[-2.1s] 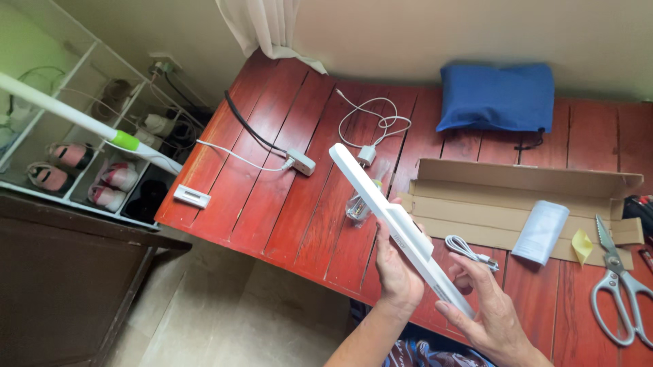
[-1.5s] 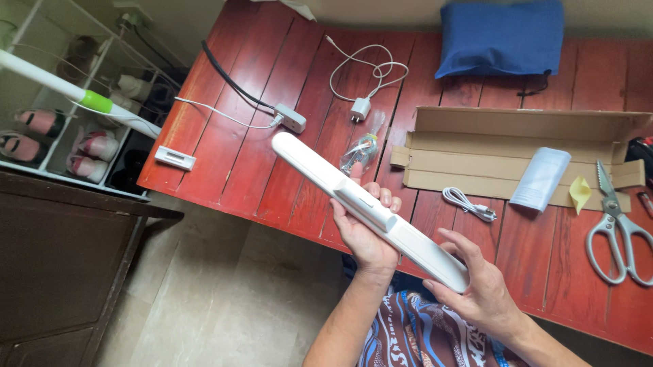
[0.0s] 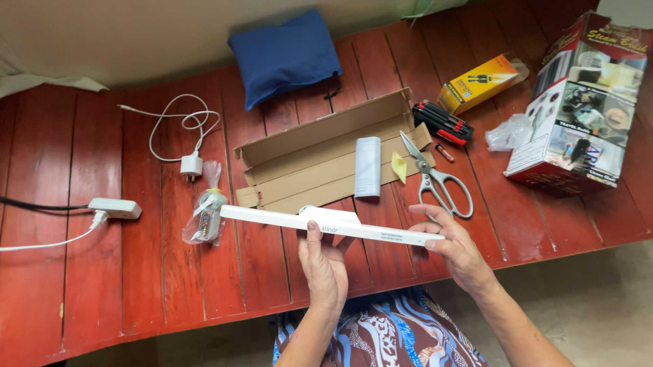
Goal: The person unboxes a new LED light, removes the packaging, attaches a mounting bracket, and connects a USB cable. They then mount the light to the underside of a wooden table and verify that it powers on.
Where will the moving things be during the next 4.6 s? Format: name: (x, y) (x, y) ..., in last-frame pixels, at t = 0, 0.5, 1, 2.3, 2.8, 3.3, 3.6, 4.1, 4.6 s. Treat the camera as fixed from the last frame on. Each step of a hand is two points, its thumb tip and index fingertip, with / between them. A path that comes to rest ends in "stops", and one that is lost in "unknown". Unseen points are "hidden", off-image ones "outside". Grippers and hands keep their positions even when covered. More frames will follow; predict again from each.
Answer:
white LED light bar: (332, 224) (339, 224) (335, 221) (273, 228) (251, 238) (234, 246) (232, 248) (235, 246) (237, 239)
left hand: (309, 224)/(316, 211) (326, 223)/(330, 213) (316, 220)/(321, 212) (245, 240)/(253, 222) (238, 255)/(226, 238) (246, 250)/(220, 238) (246, 250)/(220, 237) (249, 249)/(223, 233) (258, 248)/(226, 226)
right hand: (429, 243)/(413, 210) (424, 243)/(415, 217) (434, 242)/(408, 218) (360, 235)/(342, 217) (341, 232)/(324, 220) (325, 253)/(309, 238) (321, 256)/(312, 237) (324, 253)/(315, 237) (326, 257)/(315, 244)

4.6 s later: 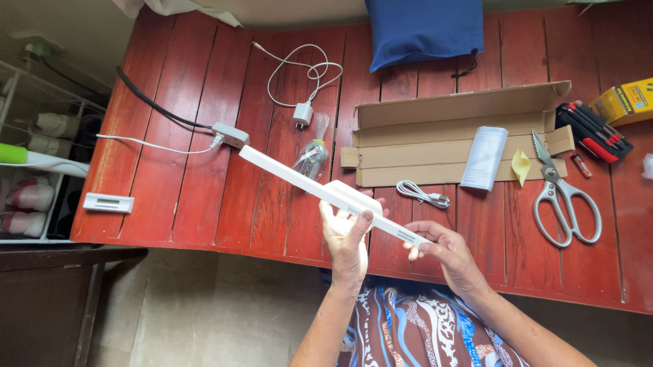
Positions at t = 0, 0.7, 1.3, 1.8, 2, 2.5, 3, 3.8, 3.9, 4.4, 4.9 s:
white LED light bar: (342, 200) (362, 202) (323, 217) (262, 212) (228, 187) (184, 150) (155, 145) (155, 172) (150, 179) (124, 185) (124, 185)
white mounting bracket: (108, 203) (108, 203) (108, 203) (108, 203) (108, 203) (78, 222) outside outside hidden hidden hidden
left hand: (369, 214)/(338, 184) (375, 201)/(345, 183) (309, 220)/(314, 215) (264, 217)/(259, 213) (226, 196)/(210, 194) (95, 152)/(99, 146) (97, 131)/(86, 131) (109, 172)/(91, 175) (128, 194)/(109, 193) (329, 212)/(307, 193) (357, 219)/(334, 191)
right hand: (422, 245)/(408, 229) (412, 228)/(401, 215) (372, 222)/(364, 231) (309, 238)/(299, 219) (278, 218)/(269, 200) (229, 193)/(222, 176) (217, 179)/(209, 160) (212, 201)/(189, 169) (219, 201)/(199, 168) (334, 202)/(325, 190) (348, 217)/(338, 199)

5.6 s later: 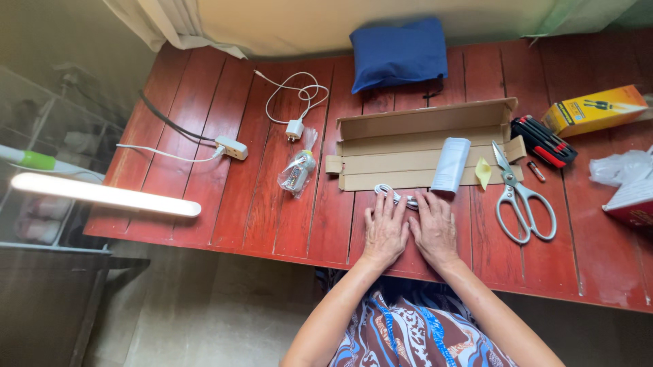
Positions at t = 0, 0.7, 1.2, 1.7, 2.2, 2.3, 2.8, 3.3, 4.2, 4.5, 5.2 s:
coiled white USB cable: (397, 197) (406, 215) (416, 221) (407, 221) (491, 209) (507, 210) (487, 178) (498, 178) (495, 200) (530, 188) (571, 170)
folded white paper leaflet: (450, 165) (450, 165) (450, 165) (450, 165) (457, 158) (462, 162) (454, 231) (444, 223) (479, 210) (510, 196) (511, 217)
long brown cardboard box: (423, 146) (423, 146) (423, 146) (423, 146) (423, 146) (423, 146) (423, 146) (423, 146) (423, 146) (415, 159) (422, 146)
empty clear plastic bag: (618, 169) (618, 169) (618, 169) (618, 169) (618, 169) (618, 169) (618, 169) (618, 169) (618, 169) (618, 169) (585, 147)
grey-handled scissors: (517, 195) (517, 195) (517, 195) (517, 195) (517, 195) (517, 195) (517, 195) (556, 206) (587, 226) stops
yellow paper scrap: (483, 172) (483, 172) (483, 172) (483, 172) (483, 172) (483, 172) (483, 172) (504, 170) (539, 183) stops
left hand: (407, 224)/(402, 197) (401, 220)/(398, 213) (401, 228)/(401, 216) (397, 232)/(397, 230) (461, 204)/(471, 164) (461, 199)/(477, 174) (441, 219)/(436, 216) (424, 215)/(423, 213) (452, 206)/(443, 175) (434, 199)/(435, 175) (426, 182)/(431, 174)
right hand: (412, 220)/(418, 197) (413, 220)/(422, 206) (429, 222)/(436, 212) (407, 226)/(401, 221) (469, 215)/(477, 213) (482, 218)/(492, 214) (490, 190)/(496, 184) (507, 191)/(508, 182) (485, 214)/(498, 195) (532, 200)/(538, 191) (556, 172)/(573, 174)

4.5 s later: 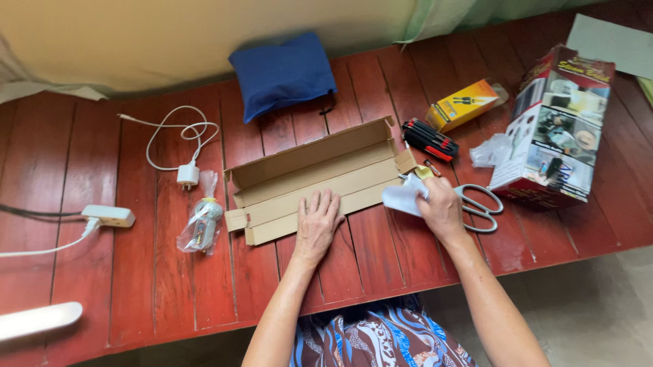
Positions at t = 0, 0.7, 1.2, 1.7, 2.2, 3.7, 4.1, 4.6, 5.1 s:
white LED light bar: (26, 322) (26, 322) (26, 322) (26, 322) (26, 322) outside (9, 324) (11, 322) outside
coiled white USB cable: (416, 185) (440, 163) (426, 173) (316, 218) (270, 262) (139, 296) (142, 296) (142, 298) (118, 302)
folded white paper leaflet: (402, 199) (405, 224) stops
long brown cardboard box: (314, 181) (314, 168) (305, 205) (301, 247) (274, 264) (219, 312) stops
empty clear plastic bag: (490, 152) (444, 141) (445, 151) (292, 201) (241, 261) (215, 273) stops
left hand: (342, 217)/(336, 194) (328, 204)/(330, 196) (323, 232)/(330, 216) (320, 274)/(322, 255) (286, 300)/(286, 297) outside (28, 346)/outside (20, 352)/outside (14, 343)/outside
right hand: (421, 194)/(424, 185) (431, 167)/(443, 166) (422, 179)/(430, 179) (317, 224)/(309, 214) (275, 272)/(273, 260) (119, 306)/(110, 300) (124, 304)/(118, 300) (125, 308)/(117, 303) (99, 313)/(95, 309)

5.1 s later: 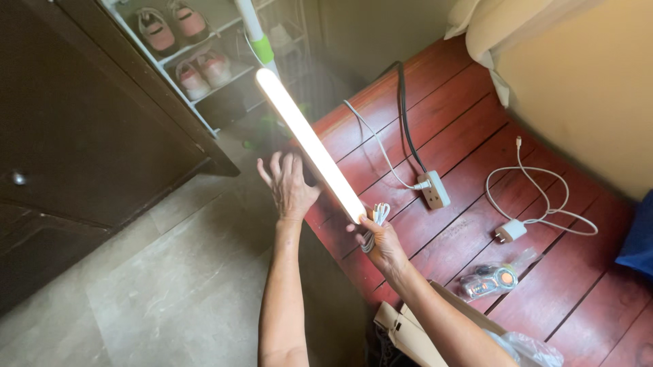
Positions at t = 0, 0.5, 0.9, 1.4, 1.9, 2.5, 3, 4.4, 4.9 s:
white LED light bar: (311, 148) (319, 152) (358, 147) (364, 153) (451, 169) (650, 235) outside outside outside
white mounting bracket: hidden hidden (316, 163) (333, 174) (429, 188) (592, 235) outside outside outside
coiled white USB cable: (374, 225) (373, 232) (400, 235) (411, 242) (520, 275) outside outside outside outside
left hand: (326, 178)/(298, 158) (318, 177)/(296, 147) (326, 178)/(305, 144) (342, 183)/(325, 166) (425, 188)/(423, 180) (595, 235)/(582, 222) outside outside outside
right hand: (364, 218)/(359, 208) (361, 223)/(355, 216) (391, 227)/(386, 215) (403, 232)/(395, 219) (510, 266)/(490, 244) outside/(647, 332) outside outside outside

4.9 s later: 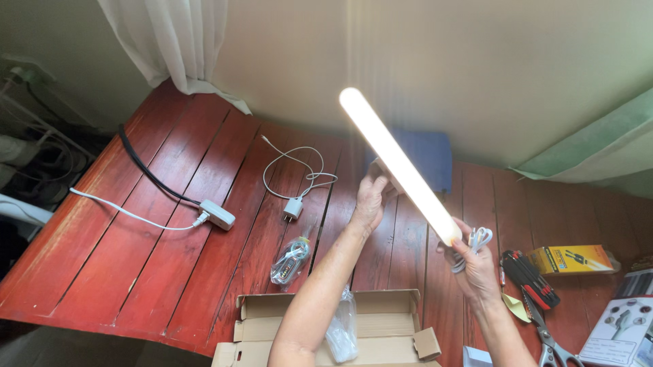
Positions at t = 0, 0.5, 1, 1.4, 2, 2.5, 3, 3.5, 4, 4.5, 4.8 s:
white LED light bar: (401, 167) (408, 149) (416, 146) (415, 151) (423, 170) (431, 166) (460, 108) (466, 113) (431, 144) (411, 166) (409, 163)
white mounting bracket: (386, 175) (403, 154) (420, 134) (419, 138) (425, 158) (437, 156) (439, 149) (441, 142) (442, 135) (414, 156) (413, 151)
coiled white USB cable: (470, 248) (487, 215) (504, 181) (493, 181) (499, 192) (501, 195) (452, 173) (455, 176) (500, 178) (478, 179) (474, 175)
blue drawstring pouch: (418, 161) (418, 161) (400, 176) (395, 208) (398, 203) stops
left hand: (387, 170)/(389, 157) (395, 156)/(390, 137) (401, 170)/(408, 156) (381, 223)/(399, 206) (367, 148)/(358, 135) (379, 144)/(379, 131) (472, 83)/(474, 42) (454, 117)/(458, 101) (426, 141)/(420, 133) (396, 159)/(390, 158) (393, 158)/(386, 160)
right hand: (454, 241)/(452, 222) (467, 212)/(464, 198) (486, 182)/(483, 172) (478, 179)/(476, 171) (484, 193)/(483, 186) (488, 195)/(488, 188) (436, 173)/(438, 172) (441, 177)/(442, 179) (487, 178)/(487, 172) (473, 178)/(473, 174) (470, 174)/(470, 169)

